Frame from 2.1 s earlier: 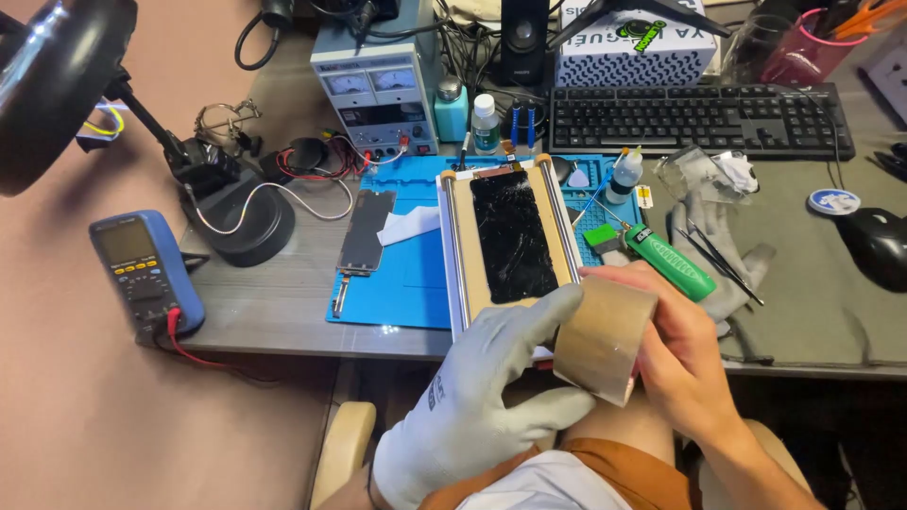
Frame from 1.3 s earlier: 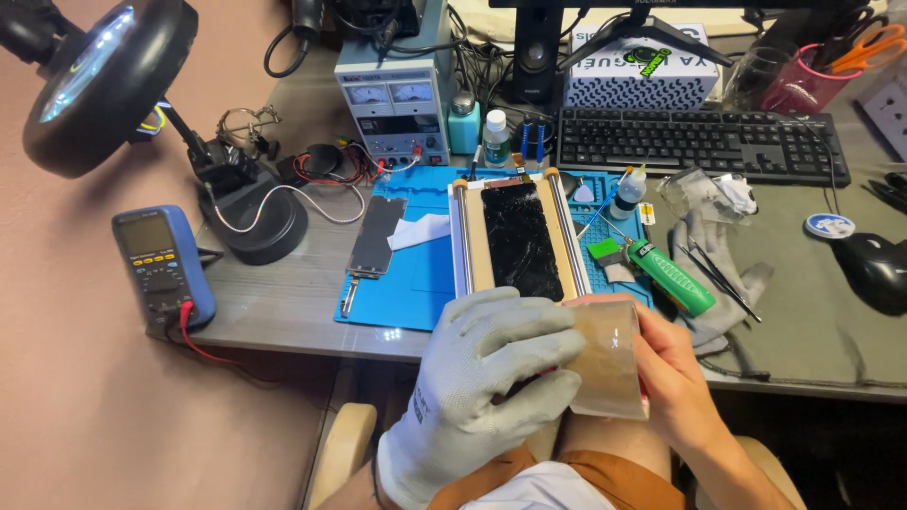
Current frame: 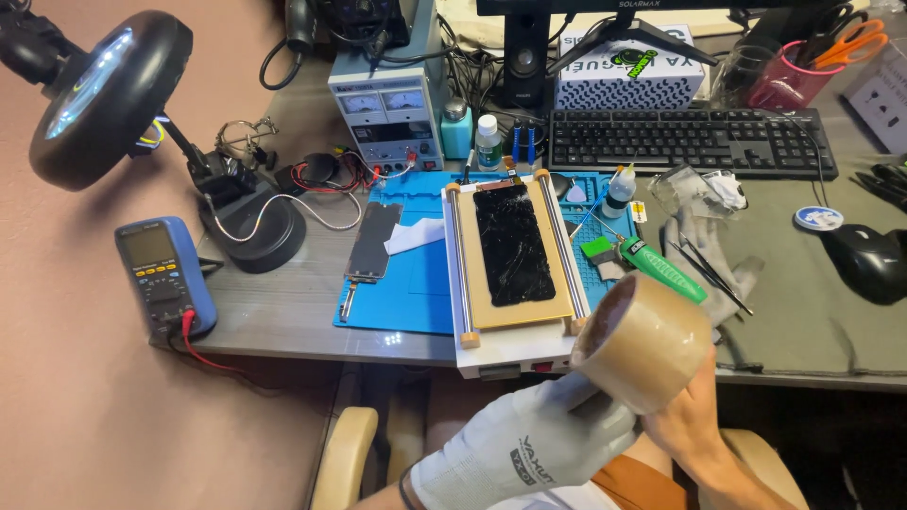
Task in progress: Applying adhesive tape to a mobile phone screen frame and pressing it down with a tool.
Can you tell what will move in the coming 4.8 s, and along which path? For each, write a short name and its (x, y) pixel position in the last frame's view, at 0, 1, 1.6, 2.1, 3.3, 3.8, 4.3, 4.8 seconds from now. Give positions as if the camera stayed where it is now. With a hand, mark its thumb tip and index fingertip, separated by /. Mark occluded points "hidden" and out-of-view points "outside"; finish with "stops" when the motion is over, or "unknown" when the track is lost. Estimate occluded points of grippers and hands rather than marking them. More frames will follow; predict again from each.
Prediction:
roll of clear packing tape: (642, 344) (890, 203) (604, 323) (594, 340) (592, 345) (604, 339) (596, 344) (583, 348)
grey work glove: (531, 443) (787, 256) stops
left hand: (601, 412)/(617, 413) (552, 355)/(580, 329) (559, 365)/(552, 314) (545, 353)/(557, 340) (557, 355)/(556, 349) (558, 355)/(562, 341) (556, 358)/(552, 351) (527, 346)/(526, 346)
right hand: (624, 352)/(634, 350) outside/(874, 209) (633, 306)/(629, 337) (610, 309)/(626, 320) (618, 326)/(586, 295) (633, 319)/(602, 287) (633, 327)/(598, 289) (617, 331)/(581, 293)

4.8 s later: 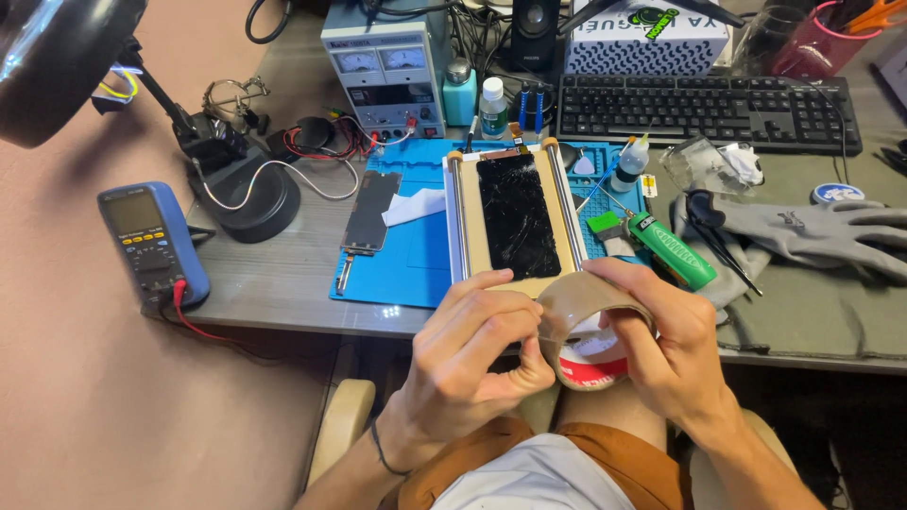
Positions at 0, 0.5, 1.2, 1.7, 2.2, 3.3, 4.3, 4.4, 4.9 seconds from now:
roll of clear packing tape: (592, 329) (603, 283) (578, 281) (563, 290) (639, 233) (582, 300) (613, 263) (614, 264) (624, 276)
left hand: (534, 326)/(534, 326) (503, 284)/(509, 274) (526, 293)/(524, 282) (508, 280)/(509, 284) (417, 259)/(424, 270) (539, 308)/(542, 286) (493, 279)/(493, 297) (492, 267)/(493, 286) (495, 268)/(491, 278)
right hand: (628, 311)/(592, 270) (607, 331)/(629, 276) (588, 299)/(613, 293) (563, 321)/(574, 291) (606, 271)/(636, 231) (593, 335)/(642, 340) (582, 319)/(611, 287) (582, 298)/(612, 259) (578, 311)/(639, 289)

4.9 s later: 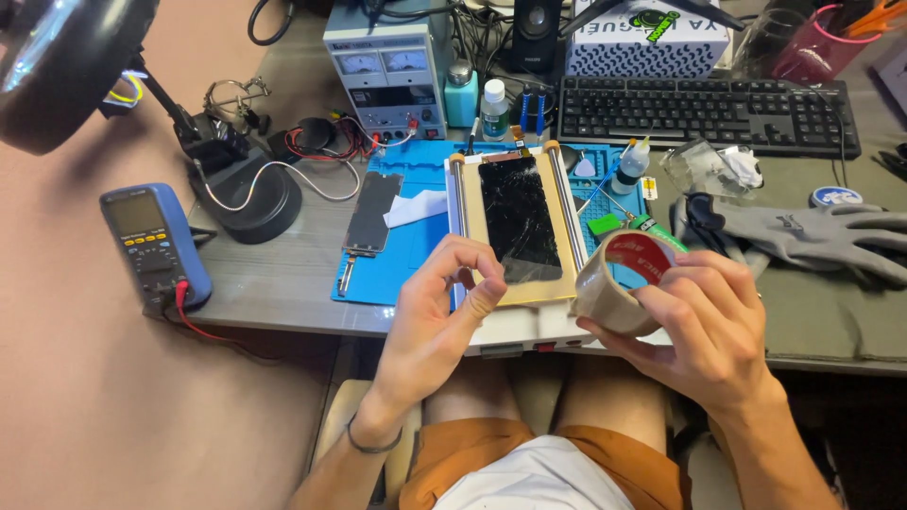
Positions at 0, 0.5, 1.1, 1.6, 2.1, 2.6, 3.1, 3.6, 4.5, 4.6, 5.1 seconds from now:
roll of clear packing tape: (626, 282) (584, 334) (594, 346) (575, 322) (566, 305) (568, 308) stops
left hand: (500, 275)/(495, 284) (515, 203)/(508, 209) (518, 114)/(511, 130) (534, 134)/(516, 139) (534, 139)/(516, 145) (536, 151)/(520, 145) (539, 149)/(521, 145) (539, 147)/(520, 146) (540, 150)/(517, 142) (539, 149)/(518, 142) (538, 154)/(521, 113)
right hand: (580, 316)/(642, 295) (558, 395)/(602, 362) (597, 366)/(588, 371) (579, 355)/(565, 333) (564, 322)/(545, 335) (568, 324)/(551, 326) (572, 332)/(557, 324) (574, 331)/(562, 317) (571, 327)/(560, 314) (571, 327)/(560, 312) (566, 337)/(560, 312)

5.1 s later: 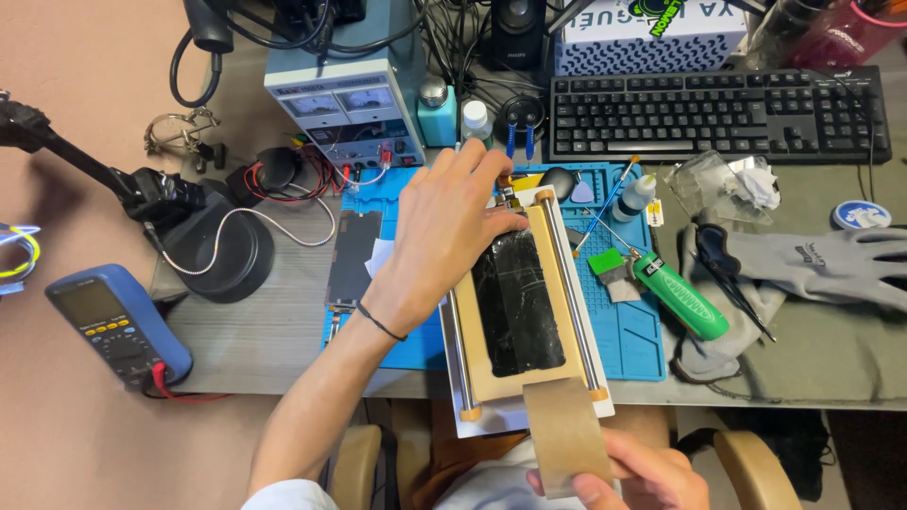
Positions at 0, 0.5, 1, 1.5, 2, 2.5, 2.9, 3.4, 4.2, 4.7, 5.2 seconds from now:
roll of clear packing tape: (567, 438) (563, 437) (565, 437) (563, 437) (564, 438) (563, 441) (568, 432) (575, 316) (525, 120) (506, 69) (508, 49)
left hand: (526, 224)/(503, 181) (473, 218)/(519, 215) (509, 311)/(528, 239) (499, 337)/(532, 251) (506, 353)/(532, 256) (501, 352)/(523, 255) (504, 338)/(492, 246) (524, 364)/(512, 350) stops
right hand: (567, 477)/(559, 428) (565, 477)/(554, 434) (566, 477)/(557, 429) (564, 478)/(559, 428) (564, 478)/(562, 429) (565, 477)/(567, 429) (574, 473)/(571, 424) (605, 337)/(582, 298) (539, 59)/(511, 99) (511, 8)/(491, 38) outside/(498, 5)

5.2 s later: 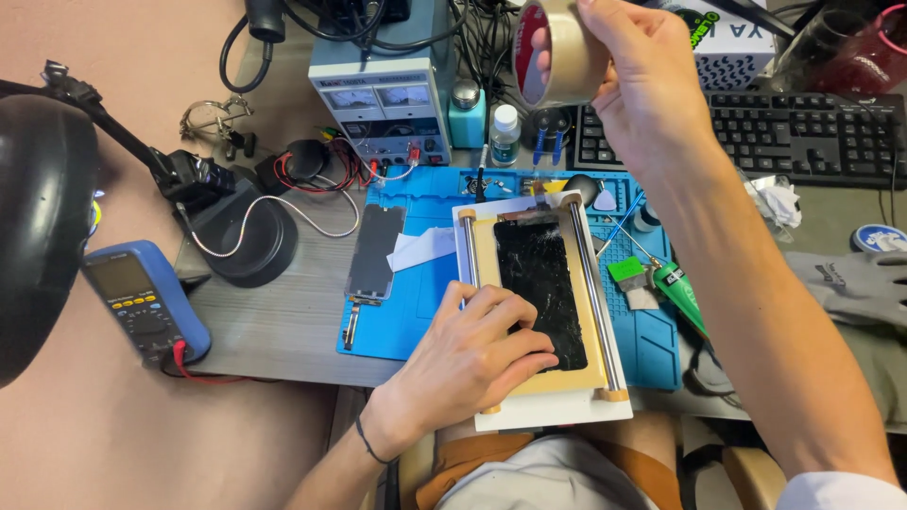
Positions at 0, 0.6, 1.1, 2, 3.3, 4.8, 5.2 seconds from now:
roll of clear packing tape: (561, 51) (572, 28) (630, 73) (697, 330) (597, 438) (583, 446) (582, 445)
left hand: (555, 355)/(543, 347) (556, 360)/(546, 356) (513, 247)/(504, 217) (508, 272)/(542, 262) (564, 206)/(567, 209) (553, 204)/(549, 213) (554, 203)/(548, 213)
right hand: outside/(555, 9) outside (706, 8)/(653, 30) (772, 355)/(731, 319) (598, 488)/(596, 462) (589, 466)/(584, 454) (587, 465)/(583, 452)

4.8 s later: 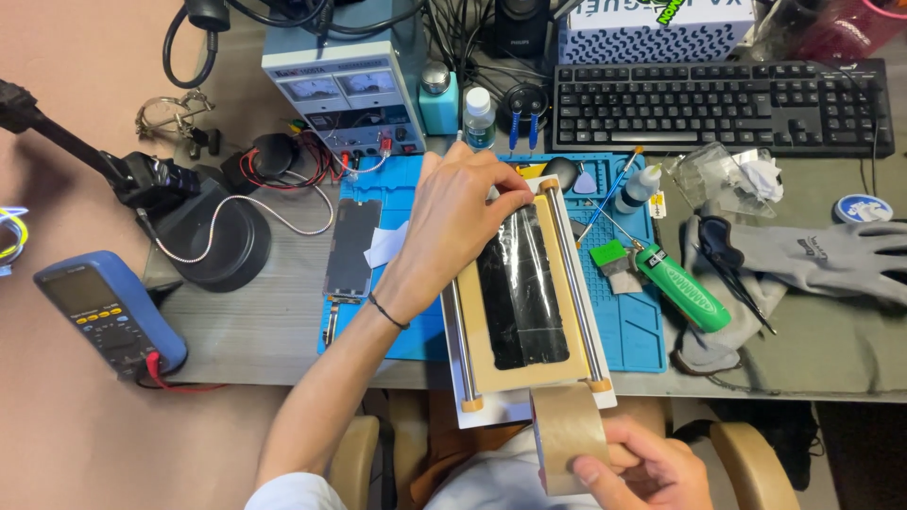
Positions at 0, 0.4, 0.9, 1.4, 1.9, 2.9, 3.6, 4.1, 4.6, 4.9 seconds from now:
left hand: (530, 192)/(526, 201) (531, 191)/(525, 201) (530, 191)/(525, 201) (530, 193)/(525, 200) (530, 194)/(524, 203) (537, 205)/(525, 203) (547, 236)/(523, 200) (554, 250)/(523, 201) (565, 298)/(544, 285) (567, 357)/(549, 335)

